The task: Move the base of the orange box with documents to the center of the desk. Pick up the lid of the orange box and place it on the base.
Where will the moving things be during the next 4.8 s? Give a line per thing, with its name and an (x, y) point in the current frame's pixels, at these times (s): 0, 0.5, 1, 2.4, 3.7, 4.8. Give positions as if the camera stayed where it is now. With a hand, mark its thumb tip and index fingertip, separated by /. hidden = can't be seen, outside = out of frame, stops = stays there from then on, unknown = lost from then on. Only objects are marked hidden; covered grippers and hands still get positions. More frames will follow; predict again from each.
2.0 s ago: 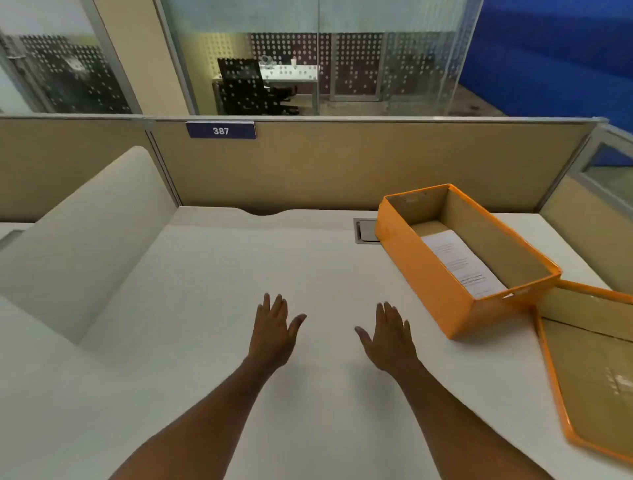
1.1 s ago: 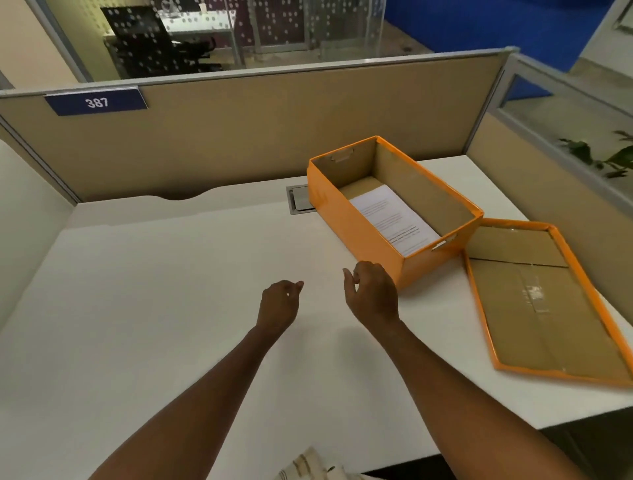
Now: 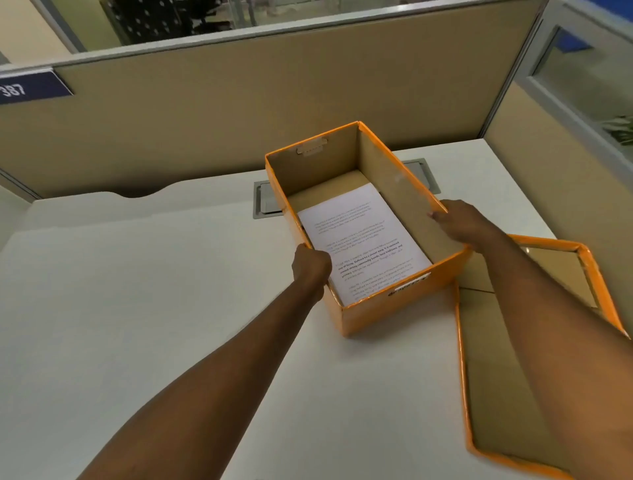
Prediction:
orange box base: (364, 233) (276, 285) (206, 368) outside stops
orange box lid: (519, 361) (519, 361) (519, 361) (519, 361) (488, 311) (118, 315)
white printed documents: (362, 244) (282, 307) (212, 389) (205, 401) stops
left hand: (319, 257)/(319, 251) (191, 317)/(201, 314) (97, 408)/(108, 415) (431, 375)/(420, 409) (387, 335)/(399, 343) (40, 342)/(76, 286)
right hand: (429, 208)/(431, 213) (355, 301)/(346, 303) (280, 397)/(280, 388) (475, 378)/(486, 374) (582, 351)/(588, 345) (92, 479)/(181, 385)

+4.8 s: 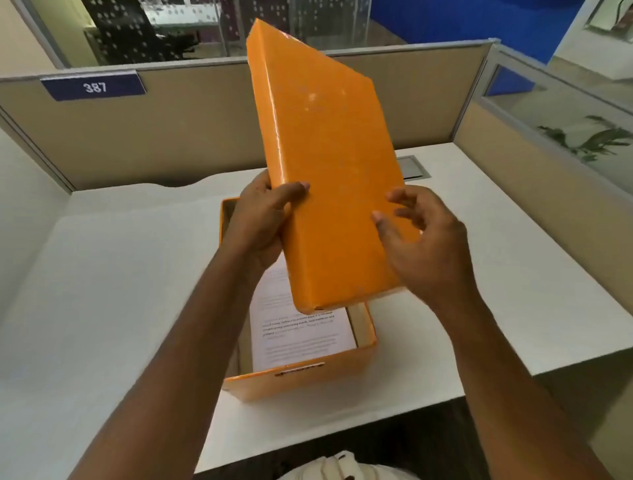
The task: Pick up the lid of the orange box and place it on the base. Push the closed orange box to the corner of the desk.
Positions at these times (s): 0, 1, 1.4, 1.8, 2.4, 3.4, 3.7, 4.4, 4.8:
orange box lid: (331, 173) (291, 268) (286, 277) (285, 274) (284, 275) (288, 275) (289, 276) (292, 279) (291, 271)
left hand: (303, 179)/(293, 166) (242, 298)/(217, 270) (237, 298)/(215, 277) (240, 291)/(220, 274) (242, 288)/(220, 275) (242, 251)/(216, 234) (236, 221)/(214, 206) (237, 214)/(218, 205) (209, 238)/(202, 238)
right hand: (371, 215)/(391, 187) (353, 301)/(363, 298) (339, 297)/(357, 294) (340, 286)/(360, 287) (340, 283)/(363, 278) (316, 244)/(333, 223) (304, 211)/(321, 189) (307, 202)/(321, 184) (332, 212)/(341, 204)

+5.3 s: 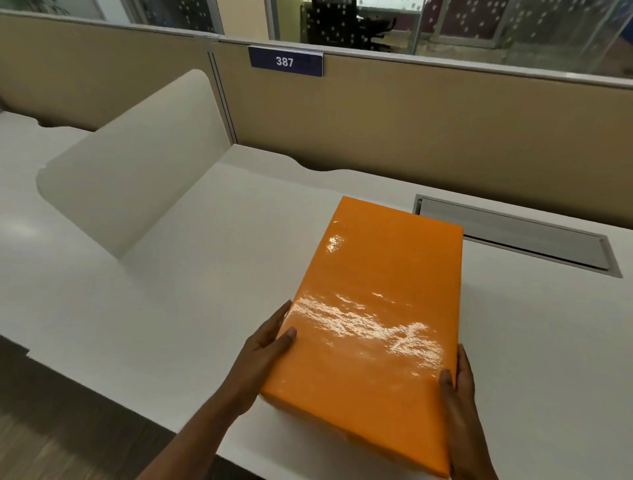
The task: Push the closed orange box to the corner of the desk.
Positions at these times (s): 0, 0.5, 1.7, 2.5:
orange box base: (351, 440) (287, 321) (208, 215) (204, 206)
orange box lid: (378, 322) (314, 231) (226, 149) (218, 141)
left hand: (293, 326)/(291, 299) (242, 231)/(241, 210) (167, 149)/(167, 156) (160, 140)/(162, 151)
right hand: (446, 359)/(455, 340) (348, 260)/(371, 250) (242, 163)/(261, 166) (237, 152)/(259, 156)

